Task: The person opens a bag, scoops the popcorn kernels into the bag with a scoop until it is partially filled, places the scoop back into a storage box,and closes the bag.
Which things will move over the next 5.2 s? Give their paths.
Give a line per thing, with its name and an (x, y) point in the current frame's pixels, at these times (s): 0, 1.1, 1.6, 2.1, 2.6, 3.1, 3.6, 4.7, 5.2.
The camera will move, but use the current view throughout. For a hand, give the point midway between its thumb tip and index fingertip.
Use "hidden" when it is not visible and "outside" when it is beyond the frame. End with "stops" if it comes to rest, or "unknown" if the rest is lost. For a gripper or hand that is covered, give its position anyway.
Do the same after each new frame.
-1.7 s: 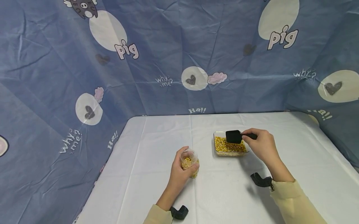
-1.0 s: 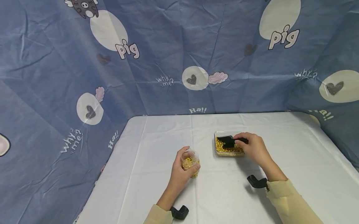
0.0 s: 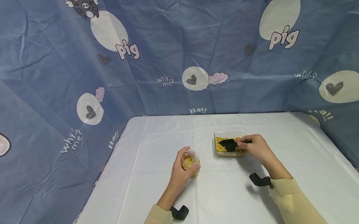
black plastic scoop: (232, 144) (234, 142) (236, 138) (234, 136) (230, 136) (222, 141) (213, 147) (197, 158) (200, 158)
right hand: (232, 142) (237, 140) (239, 137) (239, 134) (234, 135) (227, 138) (217, 145) (200, 161) (202, 160)

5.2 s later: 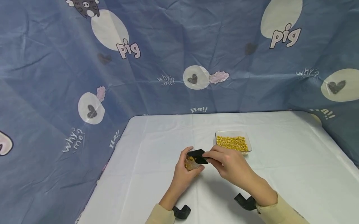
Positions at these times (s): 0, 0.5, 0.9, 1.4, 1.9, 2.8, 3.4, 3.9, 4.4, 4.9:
black plastic scoop: (201, 157) (201, 156) (199, 157) (209, 152) (229, 136) (231, 142) stops
right hand: (203, 159) (204, 158) (202, 160) (211, 152) (232, 135) (232, 139) (235, 137) (239, 136) (241, 134) (233, 136)

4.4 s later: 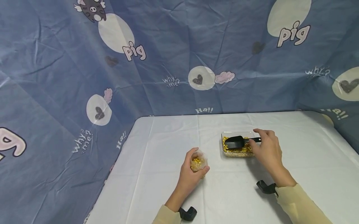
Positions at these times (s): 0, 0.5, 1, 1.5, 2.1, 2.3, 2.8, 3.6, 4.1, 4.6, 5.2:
clear zip bag of popcorn kernels: (199, 162) (199, 165) (199, 165) (199, 165) (199, 166) (199, 166) (199, 166) (201, 167) (203, 168) (202, 169) (204, 173)
left hand: (200, 157) (194, 153) (187, 147) (191, 150) (195, 154) (195, 154) (194, 153) (189, 158) (189, 160) (188, 162) (201, 166)
right hand: (248, 134) (239, 137) (223, 147) (205, 167) (199, 173) (200, 175) (202, 175) (210, 160) (211, 158) (210, 160) (204, 165)

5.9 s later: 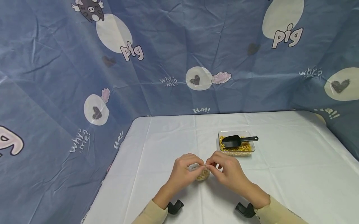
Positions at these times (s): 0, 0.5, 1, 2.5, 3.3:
clear zip bag of popcorn kernels: (203, 172) (203, 172) (201, 171) (198, 138) (200, 142)
left hand: (201, 167) (199, 166) (188, 165) (184, 129) (184, 134)
right hand: (202, 167) (205, 166) (207, 162) (205, 128) (209, 131)

